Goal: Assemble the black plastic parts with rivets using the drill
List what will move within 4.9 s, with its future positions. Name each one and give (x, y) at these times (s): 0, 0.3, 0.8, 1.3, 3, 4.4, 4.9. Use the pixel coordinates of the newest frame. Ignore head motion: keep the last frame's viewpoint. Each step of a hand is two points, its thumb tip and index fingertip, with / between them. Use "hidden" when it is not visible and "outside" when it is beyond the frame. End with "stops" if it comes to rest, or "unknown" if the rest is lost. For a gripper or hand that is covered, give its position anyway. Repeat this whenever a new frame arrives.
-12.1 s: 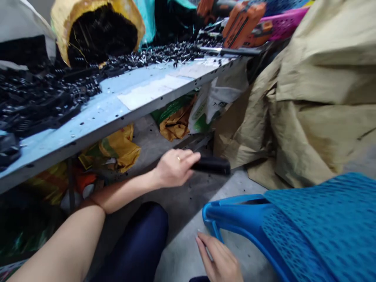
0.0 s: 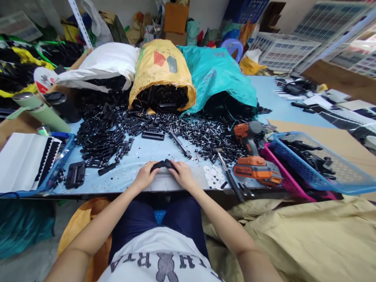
black plastic handle: (163, 164) (177, 166) (177, 165) (176, 168) (186, 187) hidden hidden
left hand: (159, 169)/(160, 163) (166, 171)/(164, 166) (167, 172)/(168, 165) (169, 167)/(171, 159) unknown
right hand: (170, 169)/(169, 161) (166, 165)/(170, 161) (168, 167)/(172, 163) (178, 164)/(172, 158) (178, 193)/(182, 173) unknown

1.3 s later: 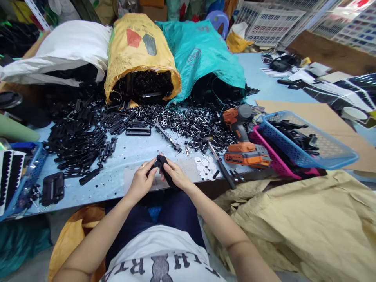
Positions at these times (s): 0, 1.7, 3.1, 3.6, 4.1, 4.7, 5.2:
black plastic handle: (164, 168) (176, 188) hidden hidden (159, 174) (155, 166) (148, 173)
long black plastic strip: (168, 137) (168, 137) (168, 137) (168, 137) (168, 137) (161, 134) (165, 176)
right hand: (165, 164)/(159, 156) (167, 198)/(170, 173) unknown

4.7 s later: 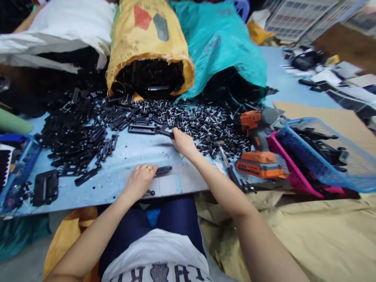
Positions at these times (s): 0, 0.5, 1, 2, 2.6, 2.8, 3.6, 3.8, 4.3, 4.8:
black plastic handle: (159, 171) (151, 178) (158, 174) (162, 172) (163, 171) (161, 171) (152, 179) (155, 177) (168, 174) (168, 174)
long black plastic strip: (166, 133) (167, 180) (175, 175) (199, 181) stops
left hand: (153, 175)/(158, 169) (169, 185)/(165, 169) (179, 178)/(174, 168) (146, 169)/(148, 166) (148, 171)/(152, 166) (147, 171)/(147, 164) (157, 183)/(151, 187) (159, 181)/(154, 186) (169, 170)/(172, 164) (174, 181)/(177, 170)
right hand: (172, 140)/(175, 136) (172, 184)/(175, 179) (180, 180)/(183, 175) (182, 168)/(180, 168) (182, 173)/(178, 171) (179, 176)/(174, 172) (157, 175)/(148, 166) (160, 174)/(148, 167) (159, 186)/(163, 184) (168, 187)/(173, 181)

